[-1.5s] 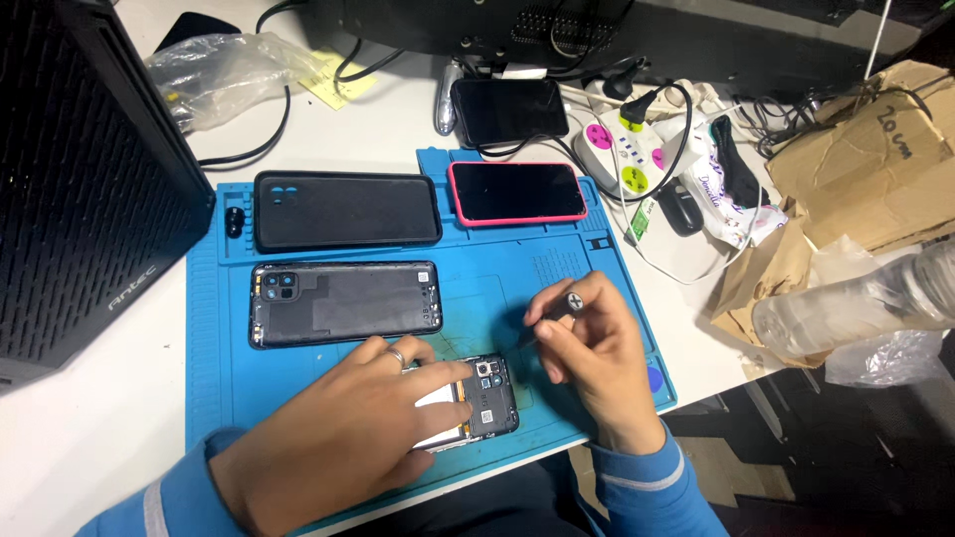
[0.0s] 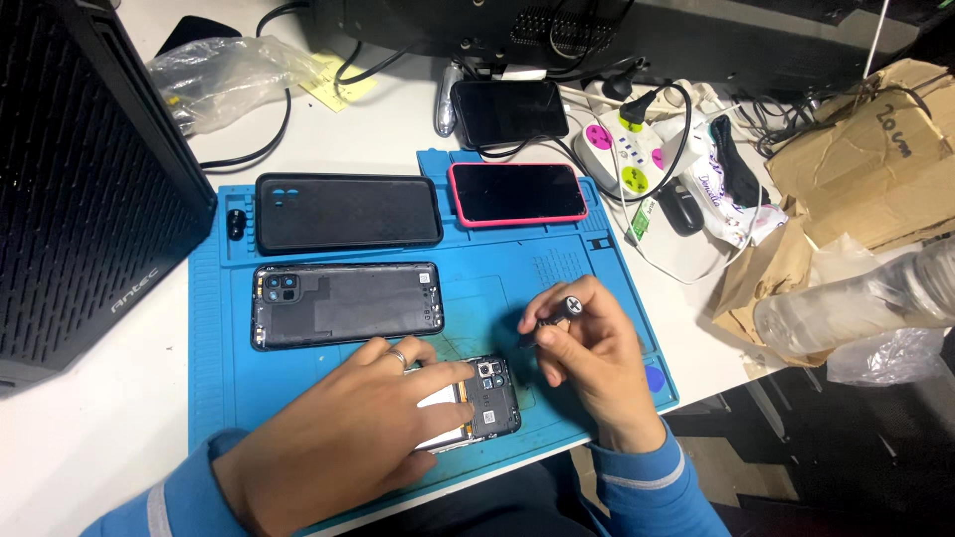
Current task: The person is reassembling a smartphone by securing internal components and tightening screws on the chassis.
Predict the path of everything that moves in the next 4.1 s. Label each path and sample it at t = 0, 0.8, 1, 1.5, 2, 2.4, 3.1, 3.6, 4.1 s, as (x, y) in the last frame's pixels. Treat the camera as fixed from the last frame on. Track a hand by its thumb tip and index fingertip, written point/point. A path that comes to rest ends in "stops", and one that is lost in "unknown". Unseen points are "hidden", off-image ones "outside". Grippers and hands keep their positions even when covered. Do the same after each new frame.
black precision screwdriver with silver cap: (552, 321) (551, 324) (549, 328) (555, 322) (550, 324) (559, 320) (560, 317) (552, 316) (565, 306)
right hand: (541, 329)/(558, 319) (546, 329)/(544, 310) (540, 334)/(547, 332) (538, 335)/(547, 324) (549, 330)/(540, 318) (542, 328)/(548, 315) (536, 327)/(540, 296) (535, 334)/(551, 320) (534, 318)/(555, 313)

